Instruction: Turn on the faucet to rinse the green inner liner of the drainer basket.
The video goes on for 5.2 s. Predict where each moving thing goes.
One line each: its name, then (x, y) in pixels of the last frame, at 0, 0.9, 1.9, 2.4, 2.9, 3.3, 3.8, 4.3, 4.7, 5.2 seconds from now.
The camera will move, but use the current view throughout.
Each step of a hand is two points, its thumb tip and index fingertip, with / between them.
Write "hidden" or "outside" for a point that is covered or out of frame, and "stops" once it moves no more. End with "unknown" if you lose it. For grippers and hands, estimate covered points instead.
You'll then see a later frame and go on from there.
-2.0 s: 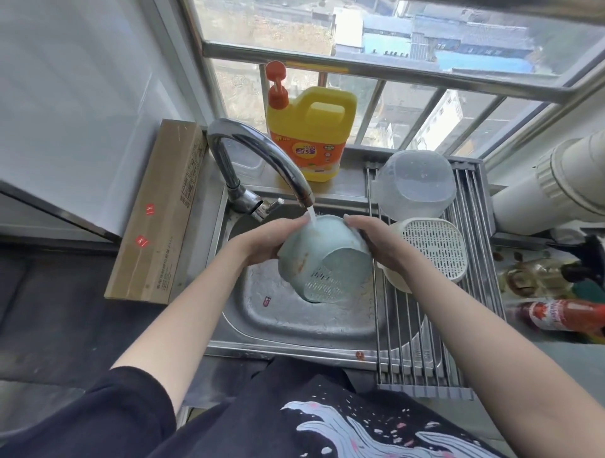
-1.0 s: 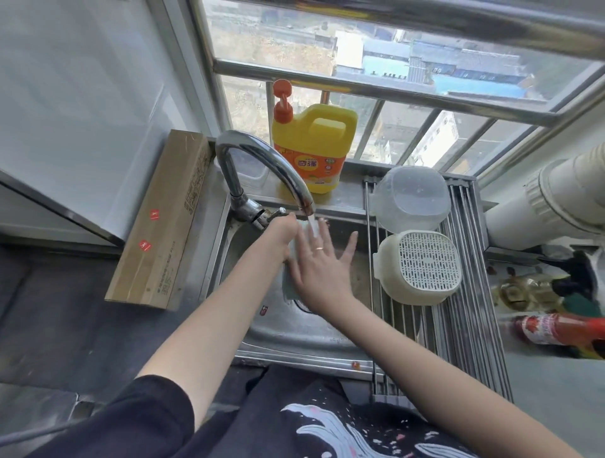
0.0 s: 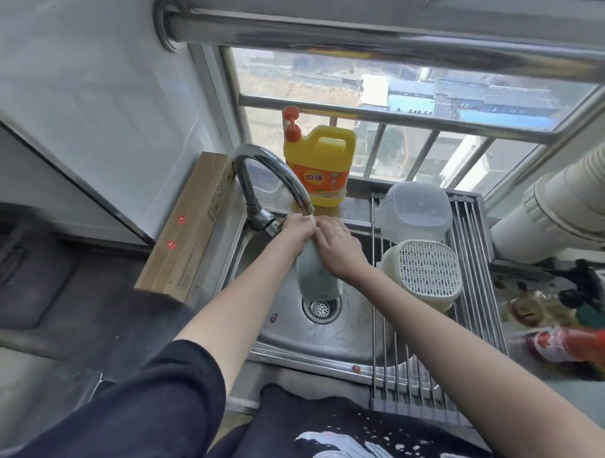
green drainer basket liner: (317, 269) (299, 266) (298, 246) (305, 269) (311, 269) (320, 265) (312, 277) (304, 279) (307, 270) (310, 261)
left hand: (310, 213)/(315, 221) (291, 241)/(303, 240) (286, 233)/(295, 255) (298, 245)/(294, 272) (308, 262)/(317, 253) (313, 239)/(313, 266) (310, 248)/(312, 248) (295, 233)/(298, 255) (292, 228)/(295, 250) (283, 222)/(281, 242)
right hand: (319, 227)/(315, 220) (323, 246)/(320, 236) (294, 243)/(299, 235) (314, 251)/(320, 230) (307, 273)/(325, 245) (330, 260)/(341, 238) (332, 259)/(334, 242) (311, 239)/(306, 252) (322, 247)/(327, 243) (334, 237)/(322, 248)

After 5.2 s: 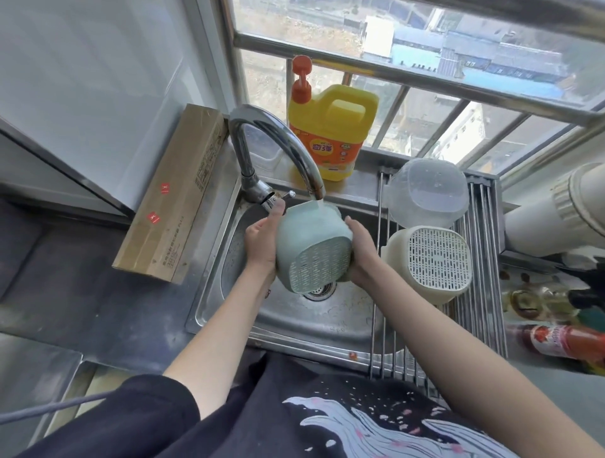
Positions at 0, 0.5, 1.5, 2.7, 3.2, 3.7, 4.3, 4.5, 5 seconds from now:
green drainer basket liner: (314, 246) (321, 231) (309, 236) (306, 235) (305, 241) (303, 239) (317, 229) (336, 231) (324, 224)
left hand: (286, 202)/(283, 226) (286, 205)/(290, 225) (271, 205)/(282, 228) (293, 203)/(284, 246) (287, 204)/(273, 245) (283, 201)/(271, 244) (269, 207)/(305, 215) (301, 182)/(330, 194) (327, 234)/(333, 222)
right hand: (340, 220)/(327, 232) (329, 196)/(336, 213) (336, 210)/(330, 212) (302, 224)/(319, 196) (309, 221)/(319, 205) (314, 207)/(325, 213) (359, 211)/(348, 201) (362, 245)/(352, 243) (346, 229)/(331, 238)

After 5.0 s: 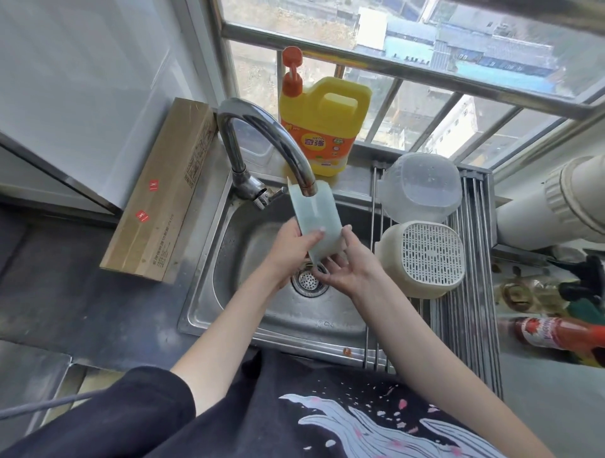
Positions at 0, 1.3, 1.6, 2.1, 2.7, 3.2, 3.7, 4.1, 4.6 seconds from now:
green drainer basket liner: (317, 220) (321, 251) (351, 243) (325, 225) (352, 226) (326, 235) (330, 261) (351, 267) (344, 293)
left hand: (320, 231)/(326, 218) (291, 273)/(291, 266) (320, 218)/(307, 240) (291, 202)/(290, 210) (320, 231)/(318, 233) (298, 223)/(304, 204) (307, 243)/(322, 213) (273, 231)/(280, 222) (285, 186)/(288, 181)
right hand: (339, 226)/(324, 234) (364, 234)/(357, 216) (336, 233)/(318, 219) (329, 281)/(325, 263) (386, 234)/(388, 230) (340, 261)/(336, 268) (387, 251)/(365, 253) (354, 268)/(384, 236) (346, 312)/(368, 265)

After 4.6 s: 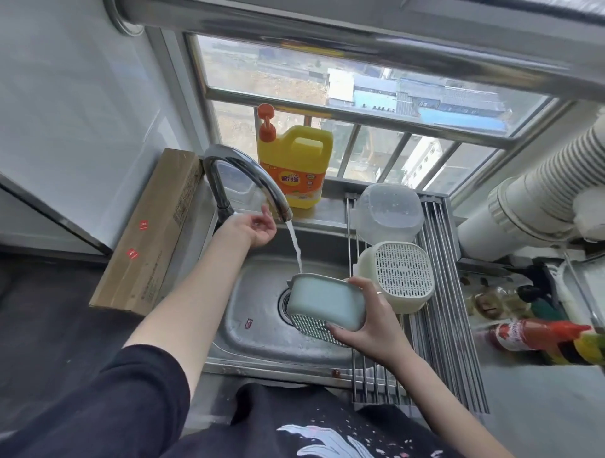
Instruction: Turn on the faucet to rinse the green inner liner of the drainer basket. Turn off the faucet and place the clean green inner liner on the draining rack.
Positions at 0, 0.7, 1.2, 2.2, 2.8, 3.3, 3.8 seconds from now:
green drainer basket liner: (325, 308) (313, 291) (304, 298) (311, 295) (289, 322) (303, 305) (338, 319)
left hand: (266, 218)/(269, 213) (242, 212)/(262, 216) (246, 261)/(257, 268) (275, 273)/(260, 286) (250, 303)/(242, 299) (262, 283)/(258, 327) (294, 316)/(296, 312)
right hand: (328, 326)/(345, 280) (317, 311)/(342, 265) (309, 320)/(329, 280) (341, 293)/(308, 325) (336, 292)/(313, 293) (351, 291)/(334, 324) (379, 330)/(376, 344)

